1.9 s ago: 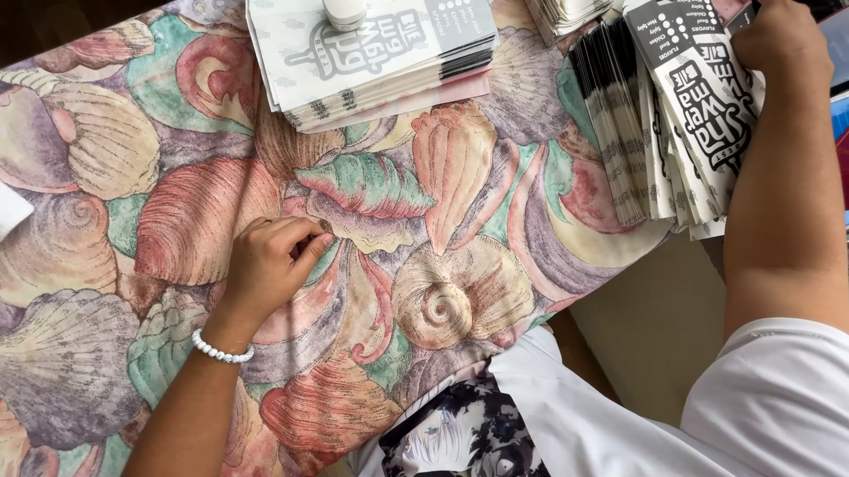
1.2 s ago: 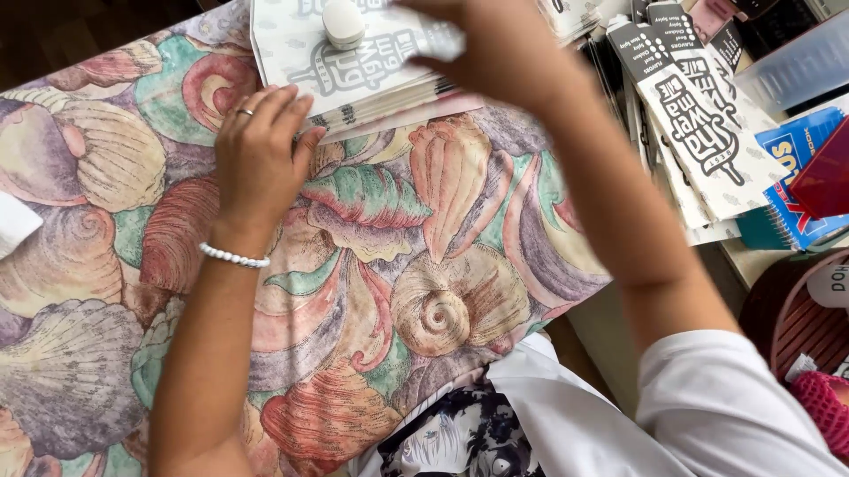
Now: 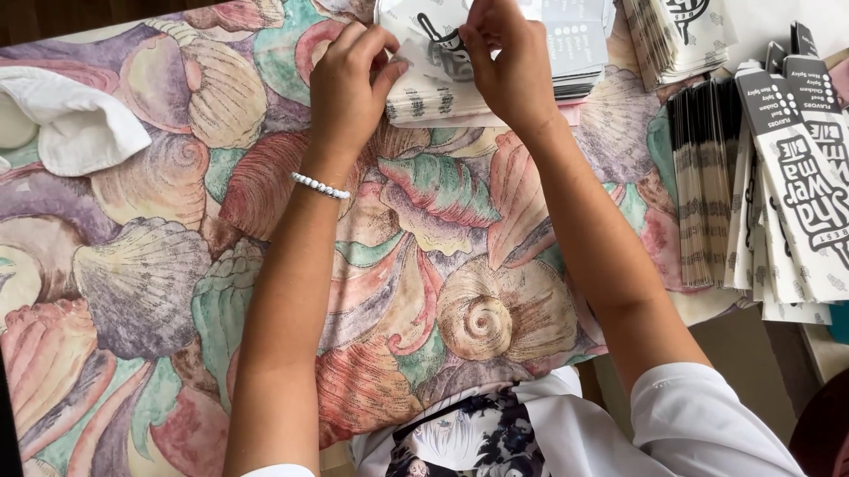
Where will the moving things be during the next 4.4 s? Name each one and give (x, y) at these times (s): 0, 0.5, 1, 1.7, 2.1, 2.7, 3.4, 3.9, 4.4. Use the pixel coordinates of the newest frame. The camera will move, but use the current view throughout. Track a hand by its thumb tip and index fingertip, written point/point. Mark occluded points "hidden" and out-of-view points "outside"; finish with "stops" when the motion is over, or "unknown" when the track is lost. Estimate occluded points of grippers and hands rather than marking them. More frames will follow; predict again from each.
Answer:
left hand: (409, 60)/(393, 55) (415, 97)/(409, 68) (404, 74)/(407, 98) (413, 96)/(410, 76) (404, 63)/(431, 23) (410, 63)/(401, 46) (415, 57)/(390, 10) unknown
right hand: (474, 36)/(469, 33) (446, 36)/(447, 33) (450, 44)/(455, 53) (452, 61)/(465, 72) (441, 78)/(450, 68) (449, 60)/(461, 68) (453, 53)/(461, 54) unknown

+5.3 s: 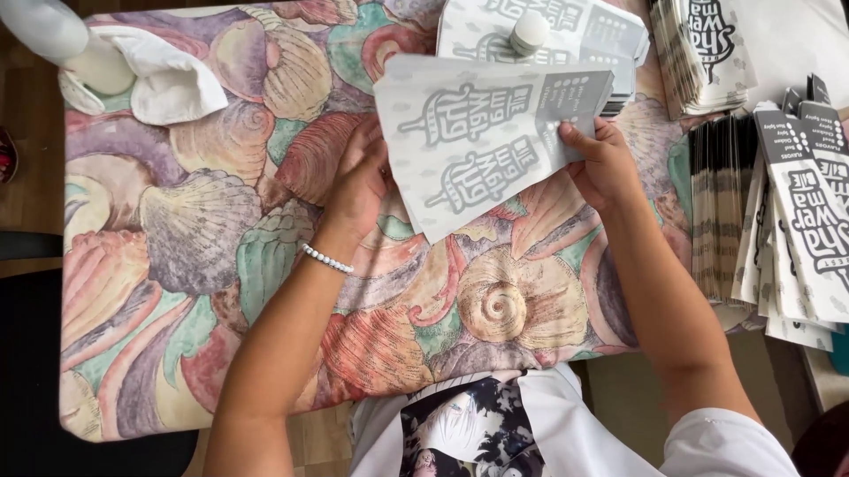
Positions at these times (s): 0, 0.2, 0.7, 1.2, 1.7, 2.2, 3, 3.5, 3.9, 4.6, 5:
printed shawarma paper wrapper: (488, 135) (477, 144) (489, 126) (482, 133) (485, 135) (483, 126) (474, 142) (494, 221) (481, 247) stops
left hand: (386, 144)/(381, 120) (422, 151)/(417, 154) (420, 163)/(426, 149) (422, 166)/(413, 134) (418, 164)/(419, 146) (415, 163)/(415, 144) (412, 166)/(414, 149) (410, 228)/(412, 208) (418, 180)/(422, 174) (416, 187)/(419, 185) (413, 184)/(419, 188)
right hand: (561, 123)/(565, 116) (556, 133)/(562, 119) (572, 133)/(576, 113) (557, 143)/(569, 101) (555, 141)/(564, 105) (548, 150)/(566, 101) (507, 94)/(519, 65) (501, 144)/(499, 146) (474, 184)/(468, 179) (490, 186)/(483, 185) (493, 189)/(467, 181)

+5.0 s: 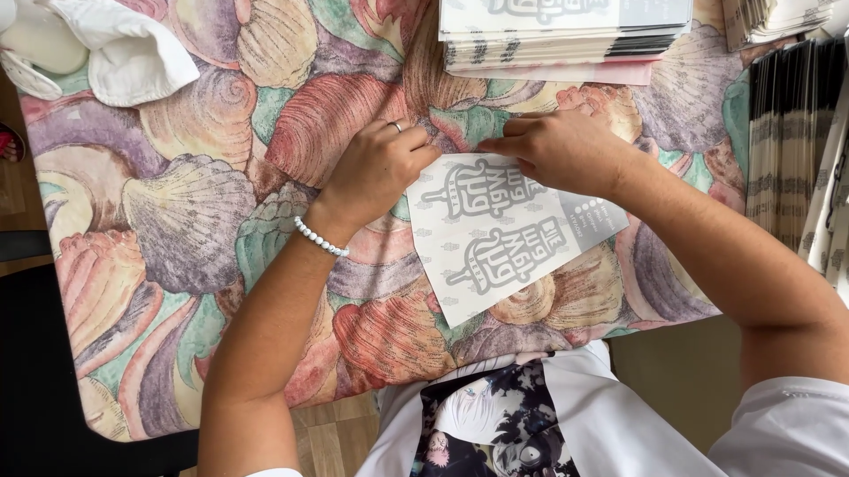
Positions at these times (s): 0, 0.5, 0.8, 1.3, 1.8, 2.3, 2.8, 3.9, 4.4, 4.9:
left hand: (423, 156)/(430, 160) (432, 155)/(437, 165) (433, 160)/(434, 167) (394, 157)/(403, 157) (443, 188)/(464, 155) (444, 191)/(464, 157) (451, 188)/(484, 158) (455, 188)/(490, 153) (439, 184)/(456, 154) (441, 187)/(458, 155)
right hand: (517, 157)/(486, 149) (505, 162)/(486, 161) (504, 162)/(474, 161) (512, 160)/(470, 159) (536, 161)/(526, 161) (584, 154)/(565, 152) (582, 164)/(548, 159) (601, 154)/(592, 150) (610, 170)/(602, 168) (498, 172)/(491, 170)

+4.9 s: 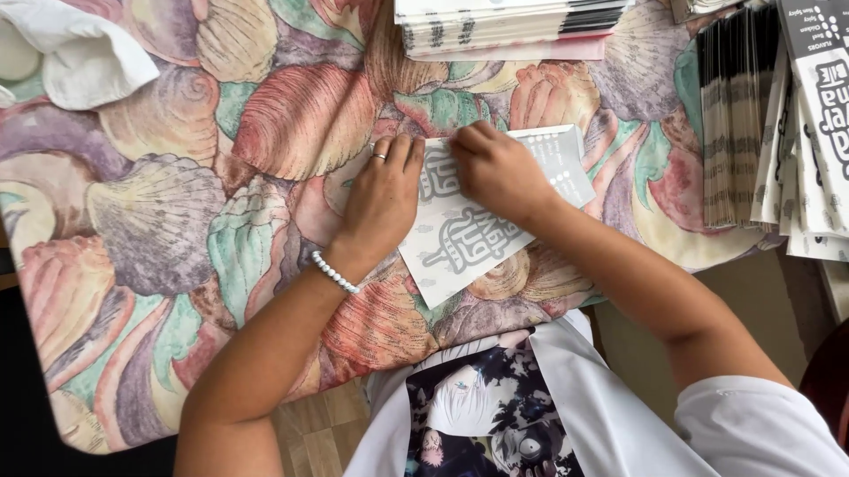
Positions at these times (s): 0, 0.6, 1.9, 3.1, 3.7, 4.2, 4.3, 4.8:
printed shawarma paper wrapper: (480, 212) (477, 226) (484, 206) (494, 121) (486, 153) (488, 149) (490, 154) (499, 163)
left hand: (409, 174)/(423, 142) (414, 173)/(431, 145) (487, 182)/(472, 135) (417, 202)/(412, 125) (377, 159)/(373, 147) (376, 173)/(387, 167) (384, 191)/(395, 188) (401, 222)/(403, 222)
right hand: (463, 155)/(457, 154) (455, 159)/(449, 161) (572, 135)/(561, 139) (536, 109)/(542, 90) (456, 116)/(460, 110) (449, 230)/(449, 228) (450, 230)/(450, 227) (446, 223)/(448, 218)

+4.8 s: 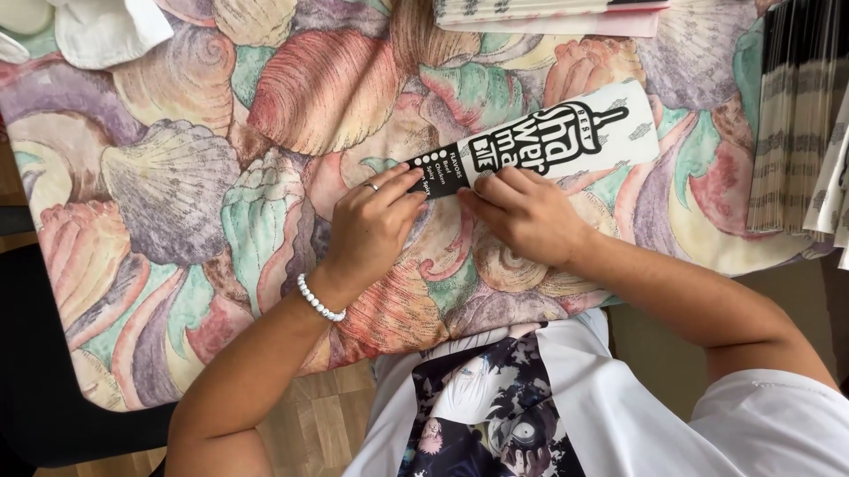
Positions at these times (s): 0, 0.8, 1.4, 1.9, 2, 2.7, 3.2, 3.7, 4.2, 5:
printed shawarma paper wrapper: (531, 143) (520, 145) (518, 146) (517, 143) (519, 143) (521, 143) (517, 146) (531, 132) (536, 125) (515, 142)
left hand: (421, 200)/(423, 201) (426, 196)/(426, 188) (425, 200)/(435, 190) (431, 201)/(440, 193) (431, 202)/(441, 192) (421, 197)/(434, 197) (420, 197)/(442, 191) (435, 194)/(446, 188) stops
right hand: (468, 205)/(471, 199) (460, 194)/(462, 192) (510, 189)/(508, 185) (551, 176)/(545, 174) (553, 175)/(546, 173) (568, 174)/(563, 172) (579, 174)/(570, 165) (481, 168)/(467, 150) (460, 147)/(453, 142) (626, 68)/(617, 80)

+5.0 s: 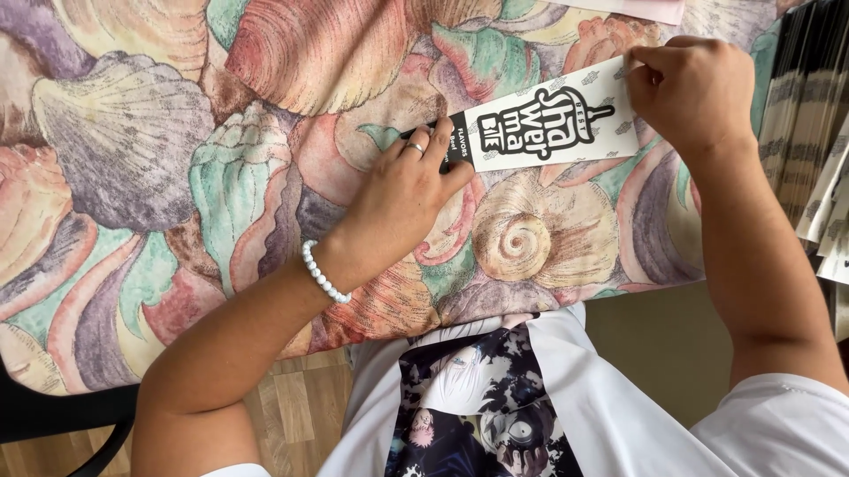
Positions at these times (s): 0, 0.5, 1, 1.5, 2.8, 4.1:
left hand: (437, 176)/(456, 169) (432, 180)/(476, 157) (433, 175)/(446, 164) (438, 173)/(444, 172) (417, 187)/(440, 176) (411, 190)/(470, 170)
right hand: (648, 55)/(635, 67) (596, 163)/(569, 154) (607, 159)/(601, 161) (537, 136)/(518, 126) (612, 176)/(602, 168) (590, 158)/(574, 142)

